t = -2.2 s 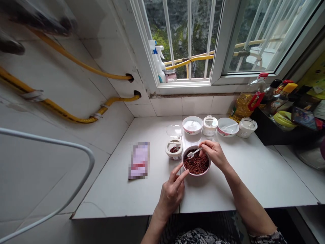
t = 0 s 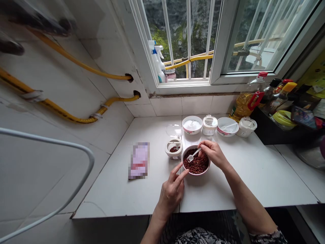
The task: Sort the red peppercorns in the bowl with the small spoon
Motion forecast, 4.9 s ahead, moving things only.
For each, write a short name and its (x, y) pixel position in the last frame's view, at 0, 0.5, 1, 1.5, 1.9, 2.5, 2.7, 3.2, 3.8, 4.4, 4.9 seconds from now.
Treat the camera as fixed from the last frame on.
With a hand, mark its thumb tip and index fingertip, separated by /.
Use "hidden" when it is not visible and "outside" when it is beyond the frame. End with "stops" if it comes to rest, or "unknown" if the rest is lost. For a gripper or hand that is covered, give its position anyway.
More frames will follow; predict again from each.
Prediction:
small white plastic spoon: (193, 155) (193, 153) (181, 144) (193, 153) (192, 155) (192, 155) (190, 151) (181, 145) (191, 159) (193, 155) (191, 150)
right hand: (198, 145)/(198, 149) (199, 142)/(199, 146) (190, 145)/(186, 146) (200, 146)/(197, 150) (198, 146)/(196, 150) (197, 145)/(197, 148) (197, 141)/(196, 144) (190, 144)/(185, 147) (197, 149)/(195, 154) (199, 143)/(198, 147) (198, 139)/(197, 143)

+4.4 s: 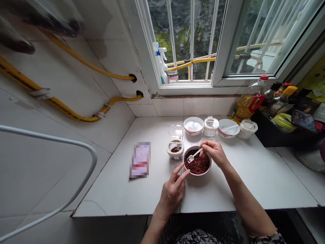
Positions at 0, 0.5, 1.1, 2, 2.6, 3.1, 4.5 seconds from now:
small white plastic spoon: (194, 155) (193, 151) (188, 143) (192, 158) (193, 156) (193, 155) (193, 159)
right hand: (200, 144)/(199, 148) (200, 140)/(199, 144) (198, 142)/(194, 143) (198, 148)/(196, 152) (199, 148)/(197, 152) (200, 147)/(197, 151) (199, 150)/(196, 155)

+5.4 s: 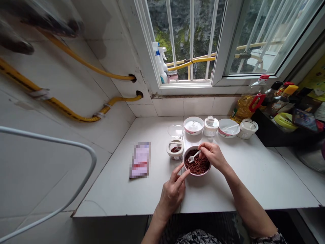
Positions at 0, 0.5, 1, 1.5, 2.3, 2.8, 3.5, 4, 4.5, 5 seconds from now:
small white plastic spoon: (194, 157) (194, 153) (195, 151) (188, 143) (192, 159) (193, 156) (186, 143) (193, 147) (191, 158) (192, 156)
right hand: (200, 148)/(198, 151) (201, 145)/(199, 148) (201, 144)/(200, 147) (196, 138)/(194, 140) (198, 150)/(195, 155) (199, 147)/(198, 150) (197, 142)/(193, 142) (203, 143)/(198, 144) (197, 150)/(194, 155) (199, 149)/(196, 152)

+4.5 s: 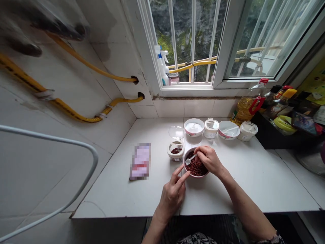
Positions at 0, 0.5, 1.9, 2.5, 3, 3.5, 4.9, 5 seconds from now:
small white plastic spoon: (191, 159) (192, 158) (194, 153) (194, 159) (192, 152) (183, 147) (194, 158) (193, 158)
right hand: (198, 152)/(194, 157) (200, 151)/(197, 154) (203, 147)/(199, 150) (202, 150)/(199, 153) (201, 146)/(198, 148) (195, 149)/(187, 150) (201, 150)/(198, 155) (200, 151)/(197, 156)

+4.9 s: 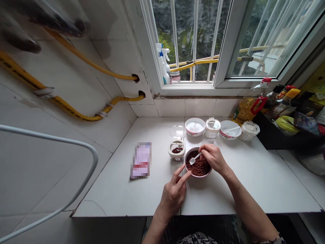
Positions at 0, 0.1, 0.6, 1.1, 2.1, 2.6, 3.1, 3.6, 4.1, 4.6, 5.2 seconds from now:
small white plastic spoon: (195, 158) (195, 158) (194, 159) (195, 158) (194, 158) (194, 157) (193, 159) (192, 159) (194, 156) (185, 146) (198, 161)
right hand: (202, 150)/(199, 155) (202, 151)/(198, 155) (201, 151)/(199, 155) (202, 150)/(199, 154) (202, 150)/(198, 154) (202, 150)/(199, 155) (201, 150)/(197, 155) (200, 151)/(196, 156) (202, 148)/(200, 150) (193, 146)/(188, 148) (204, 153)/(201, 159)

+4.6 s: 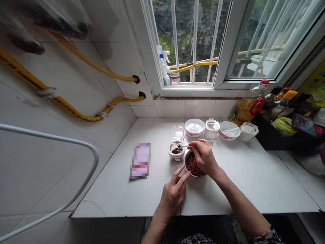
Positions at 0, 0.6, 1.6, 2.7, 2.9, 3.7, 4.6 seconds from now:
small white plastic spoon: (184, 146) (198, 162) (195, 162) (193, 164) (195, 161) stops
right hand: (193, 146)/(188, 148) (203, 153)/(200, 159) (202, 152)/(200, 157) (200, 154)/(198, 159) (202, 151)/(200, 156) stops

